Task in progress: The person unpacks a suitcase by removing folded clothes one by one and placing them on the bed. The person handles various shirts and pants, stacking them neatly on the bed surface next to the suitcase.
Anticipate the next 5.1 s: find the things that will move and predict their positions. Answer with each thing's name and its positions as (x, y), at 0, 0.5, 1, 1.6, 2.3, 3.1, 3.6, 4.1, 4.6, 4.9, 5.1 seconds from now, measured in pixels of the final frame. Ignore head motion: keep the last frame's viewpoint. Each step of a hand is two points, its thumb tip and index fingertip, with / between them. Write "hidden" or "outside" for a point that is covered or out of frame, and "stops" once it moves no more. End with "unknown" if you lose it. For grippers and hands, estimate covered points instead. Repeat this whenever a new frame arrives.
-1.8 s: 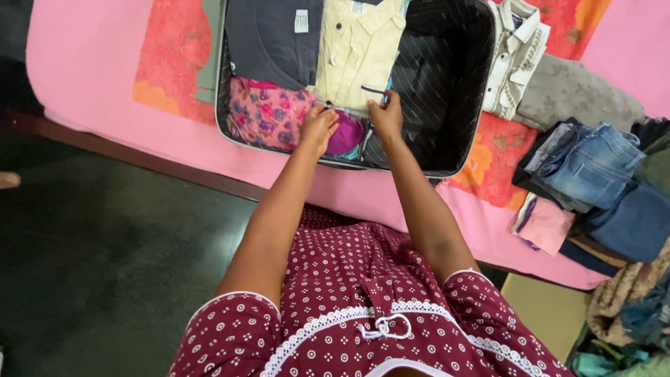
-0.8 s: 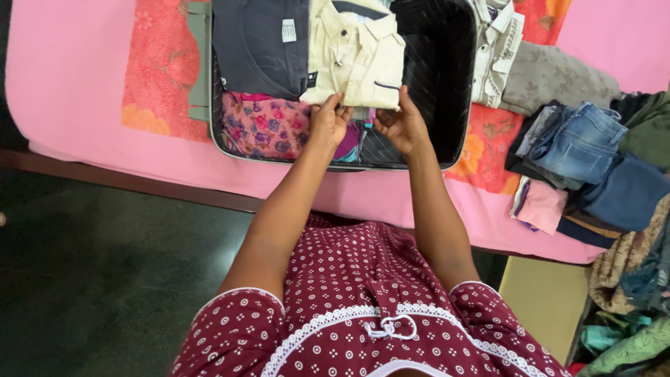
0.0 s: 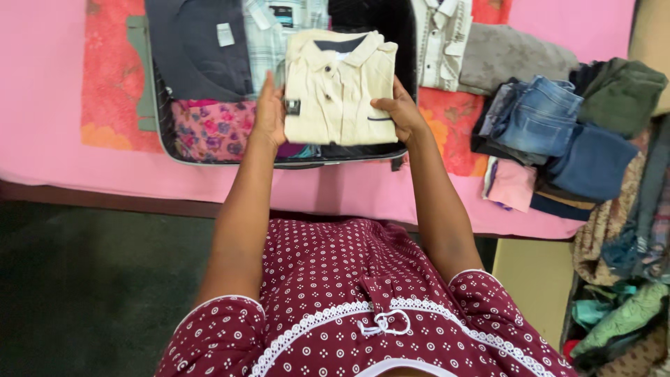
cream button-up shirt: (340, 89) (433, 106) (459, 71) (454, 1) (454, 13) (425, 43) stops
white and teal plaid shirt: (274, 37) (274, 37) (274, 37) (274, 37) (274, 37) (274, 37) (250, 67) (265, 70) (275, 78) (281, 95) (284, 109)
left hand: (270, 72)/(304, 74) (408, 108)/(410, 90) (437, 67)/(435, 48) outside (432, 45)/(419, 10) (292, 116)/(282, 103) (249, 112)/(243, 112) (247, 109)/(254, 114) (247, 108)/(258, 106) (270, 136)/(261, 115) (271, 149)/(265, 127)
right hand: (372, 104)/(376, 70) (449, 131)/(460, 99) (468, 88)/(480, 54) (459, 18)/outside (466, 52)/(490, 23) (336, 110)/(333, 86) (289, 124)/(294, 103) (291, 109)/(292, 110) (312, 116)/(312, 115) (327, 133)/(324, 130) (325, 121)/(315, 129)

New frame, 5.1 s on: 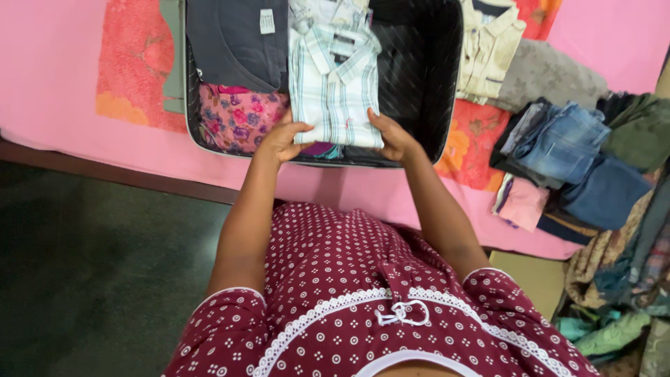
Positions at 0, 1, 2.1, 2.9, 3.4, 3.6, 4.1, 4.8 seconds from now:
white and teal plaid shirt: (335, 88) (371, 107) outside (493, 17) (505, 27) stops
left hand: (310, 128)/(306, 105) (351, 95)/(338, 64) outside (448, 52)/(443, 9) (449, 73)/(451, 59) (412, 71)/(412, 60) (311, 73)/(308, 70) (313, 88)/(316, 88)
right hand: (371, 109)/(357, 115) (385, 133)/(393, 99) (528, 4)/outside (487, 75)/(512, 57) (460, 88)/(473, 72) (438, 68)/(446, 51) (357, 83)/(360, 67) (344, 68)/(343, 69)

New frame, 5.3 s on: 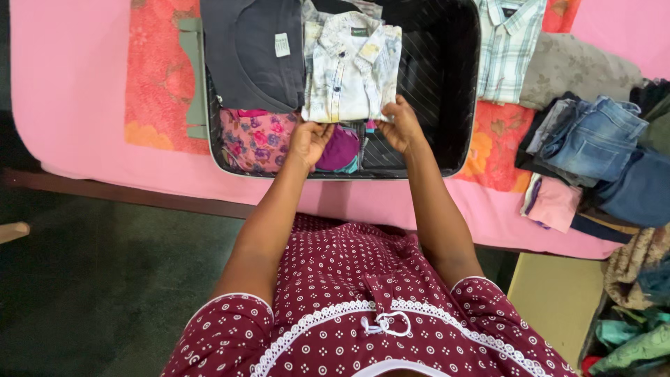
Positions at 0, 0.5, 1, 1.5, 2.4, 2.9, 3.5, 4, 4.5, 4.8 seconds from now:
white pale floral shirt: (352, 69) (380, 106) (463, 124) (546, 60) (510, 16) (513, 24) stops
white and navy checked shirt: hidden (354, 45) (354, 45) (354, 45) (354, 45) (354, 45) (354, 45) (329, 52) (326, 51) (346, 110)
left hand: (320, 125)/(322, 108) (352, 100)/(353, 90) (424, 133)/(423, 100) (514, 71)/(515, 28) (477, 48)/(459, 15) (445, 98)/(445, 86) (312, 103)/(311, 99) (314, 102)/(311, 101) (304, 104)/(308, 97) (310, 90)/(337, 87)
right hand: (383, 109)/(382, 95) (407, 141)/(398, 114) (474, 131)/(461, 126) (545, 85)/(563, 56) (533, 58)/(561, 25) (465, 90)/(471, 69) (358, 102)/(361, 87) (347, 84)/(351, 82) (354, 85)/(354, 69) (375, 136)/(369, 118)

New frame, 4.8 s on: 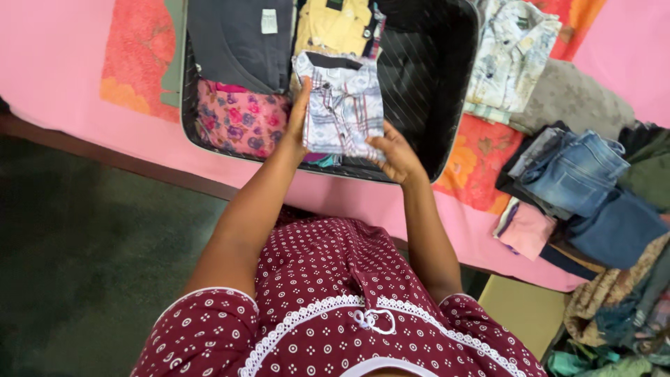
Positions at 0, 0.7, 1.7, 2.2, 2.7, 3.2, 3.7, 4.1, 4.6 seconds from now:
white and navy checked shirt: (341, 107) (529, 161) (547, 44) (554, 36) (545, 40) stops
yellow shirt: (335, 26) (335, 26) (335, 26) (335, 26) (335, 26) (335, 26) (358, 36) (360, 37) (397, 96)
left hand: (311, 82)/(339, 84) (504, 159)/(507, 132) (509, 40)/(499, 26) (514, 73)/(501, 45) (407, 77)/(403, 69) (325, 83)/(329, 81) (333, 95)/(333, 92) (316, 83)/(332, 86) (378, 99)/(382, 72)
right hand: (369, 141)/(366, 122) (518, 172)/(537, 153) (561, 69)/(593, 45) (545, 78)/(583, 59) (470, 90)/(485, 69) (367, 101)/(375, 82) (363, 76)/(368, 76) (375, 65)/(372, 56) (416, 124)/(410, 108)

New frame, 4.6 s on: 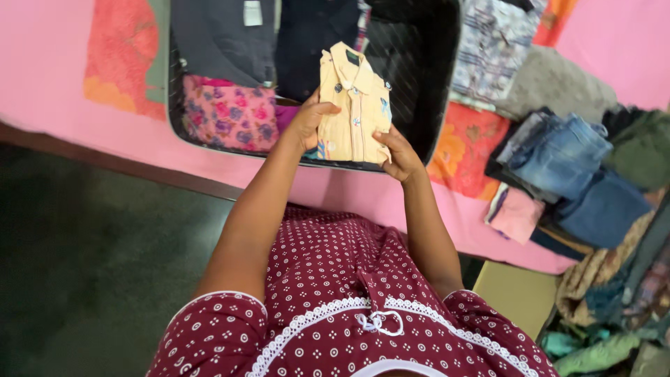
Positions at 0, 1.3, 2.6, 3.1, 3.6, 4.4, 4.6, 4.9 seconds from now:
yellow shirt: (354, 107) (502, 25) (504, 37) stops
dark navy shirt: (314, 44) (314, 44) (314, 44) (330, 27) (340, 10) (360, 65) (378, 100) (464, 98)
left hand: (338, 110)/(340, 83) (466, 55)/(454, 17) (321, 77)/(310, 66) (310, 88)/(297, 76) (308, 64)/(334, 80) (319, 67)/(331, 68) (344, 57)/(370, 68) (442, 68)/(454, 81)
right hand: (376, 133)/(371, 117) (509, 61)/(541, 39) (365, 90)/(372, 73) (345, 78)/(353, 82) (360, 44)/(365, 50) (370, 89)/(370, 68) (394, 113)/(400, 84) (473, 120)/(487, 89)

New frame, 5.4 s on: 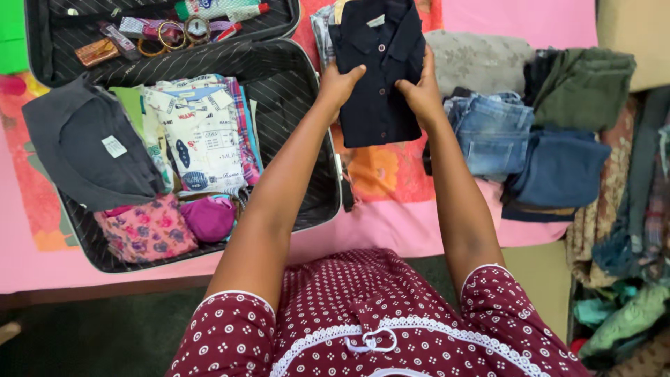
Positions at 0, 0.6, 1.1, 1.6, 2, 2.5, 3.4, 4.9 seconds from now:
dark navy shirt: (377, 71) (362, 54) (367, 63) (367, 63) (367, 63) (367, 63) (367, 63) hidden
white text-print shirt: (197, 136) (197, 136) (197, 136) (197, 136) (197, 136) (199, 150) (198, 142) (363, 74)
left hand: (363, 67)/(353, 54) (337, 57)/(310, 29) (325, 115)/(317, 97) (216, 188)/(214, 177) (226, 197)/(229, 191) (230, 205)/(231, 197) (211, 169)/(200, 161) (349, 75)/(344, 55)
right hand: (398, 86)/(420, 41) (393, 67)/(414, 26) (348, 106)/(363, 77) (253, 177)/(244, 161) (259, 176)/(257, 166) (240, 171)/(253, 172) (237, 149)/(243, 148) (380, 83)/(390, 49)

